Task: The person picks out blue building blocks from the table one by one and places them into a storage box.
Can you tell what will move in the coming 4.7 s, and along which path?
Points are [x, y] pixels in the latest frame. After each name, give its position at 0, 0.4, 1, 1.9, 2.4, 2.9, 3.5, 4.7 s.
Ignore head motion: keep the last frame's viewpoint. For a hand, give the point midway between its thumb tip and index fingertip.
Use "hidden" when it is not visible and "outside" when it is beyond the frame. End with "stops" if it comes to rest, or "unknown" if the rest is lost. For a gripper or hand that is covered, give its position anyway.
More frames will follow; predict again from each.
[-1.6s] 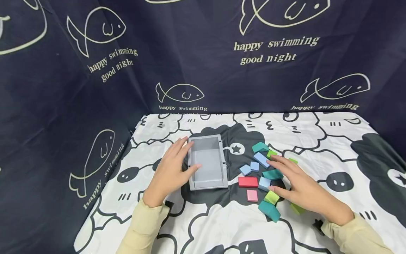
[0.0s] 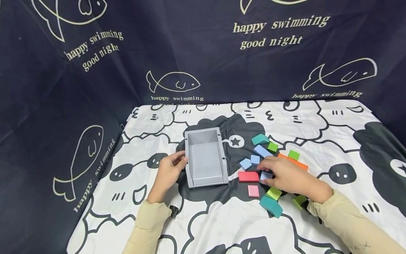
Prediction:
light blue square block: [266, 176] [266, 176] [263, 157] [211, 138] [196, 146] [197, 151] [198, 154] [201, 154]
right hand: [264, 177] [265, 179] [264, 156] [210, 138] [198, 147] [199, 152] [200, 154] [204, 145]

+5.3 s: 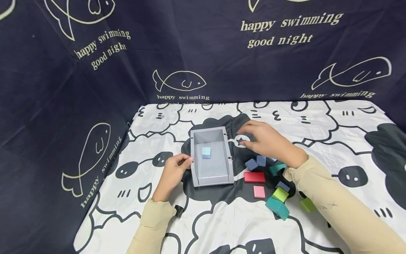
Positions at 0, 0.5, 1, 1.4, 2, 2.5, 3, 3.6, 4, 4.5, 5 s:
long light blue block: [269, 152] [269, 152] [268, 154] [268, 154] [267, 153] [267, 152] [262, 147] [244, 145] [227, 147] [210, 157] [206, 166]
right hand: [243, 139] [260, 150] [268, 155] [270, 154] [270, 154] [268, 152] [263, 145] [244, 144] [225, 149] [210, 158] [208, 166]

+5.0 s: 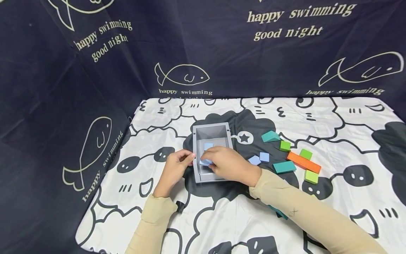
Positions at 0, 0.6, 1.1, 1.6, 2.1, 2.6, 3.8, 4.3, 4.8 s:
right hand: [210, 163] [214, 167] [217, 167] [216, 167] [216, 167] [216, 167] [220, 168] [244, 158] [262, 158]

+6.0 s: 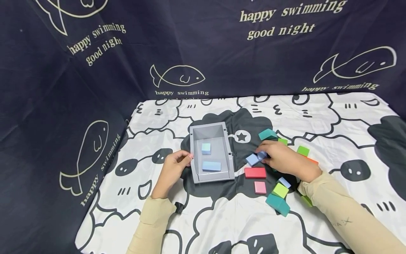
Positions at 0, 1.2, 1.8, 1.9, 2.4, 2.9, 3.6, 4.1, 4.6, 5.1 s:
light blue square block: [261, 155] [260, 152] [255, 144] [254, 143] [241, 138] [231, 138] [214, 148] [207, 154] [209, 158] [209, 160]
right hand: [263, 156] [261, 151] [256, 143] [255, 142] [243, 138] [232, 138] [215, 149] [212, 155] [214, 156] [216, 157]

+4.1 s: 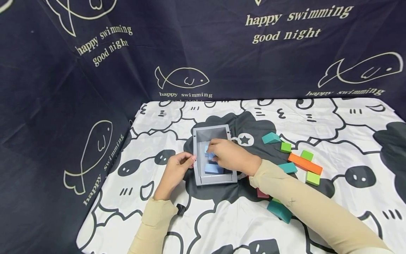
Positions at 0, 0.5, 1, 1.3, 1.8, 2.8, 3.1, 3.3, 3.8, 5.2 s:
right hand: [215, 157] [217, 158] [219, 160] [220, 162] [221, 162] [212, 161] [214, 152] [220, 145] [238, 143] [255, 165]

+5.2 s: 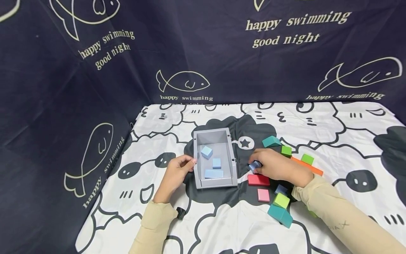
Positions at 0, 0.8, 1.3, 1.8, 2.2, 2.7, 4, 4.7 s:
light blue square block: [255, 166] [254, 166] [254, 166] [255, 166] [254, 161] [248, 149] [207, 156] [203, 162]
right hand: [255, 168] [257, 168] [256, 169] [257, 168] [257, 162] [251, 150] [208, 158] [206, 164]

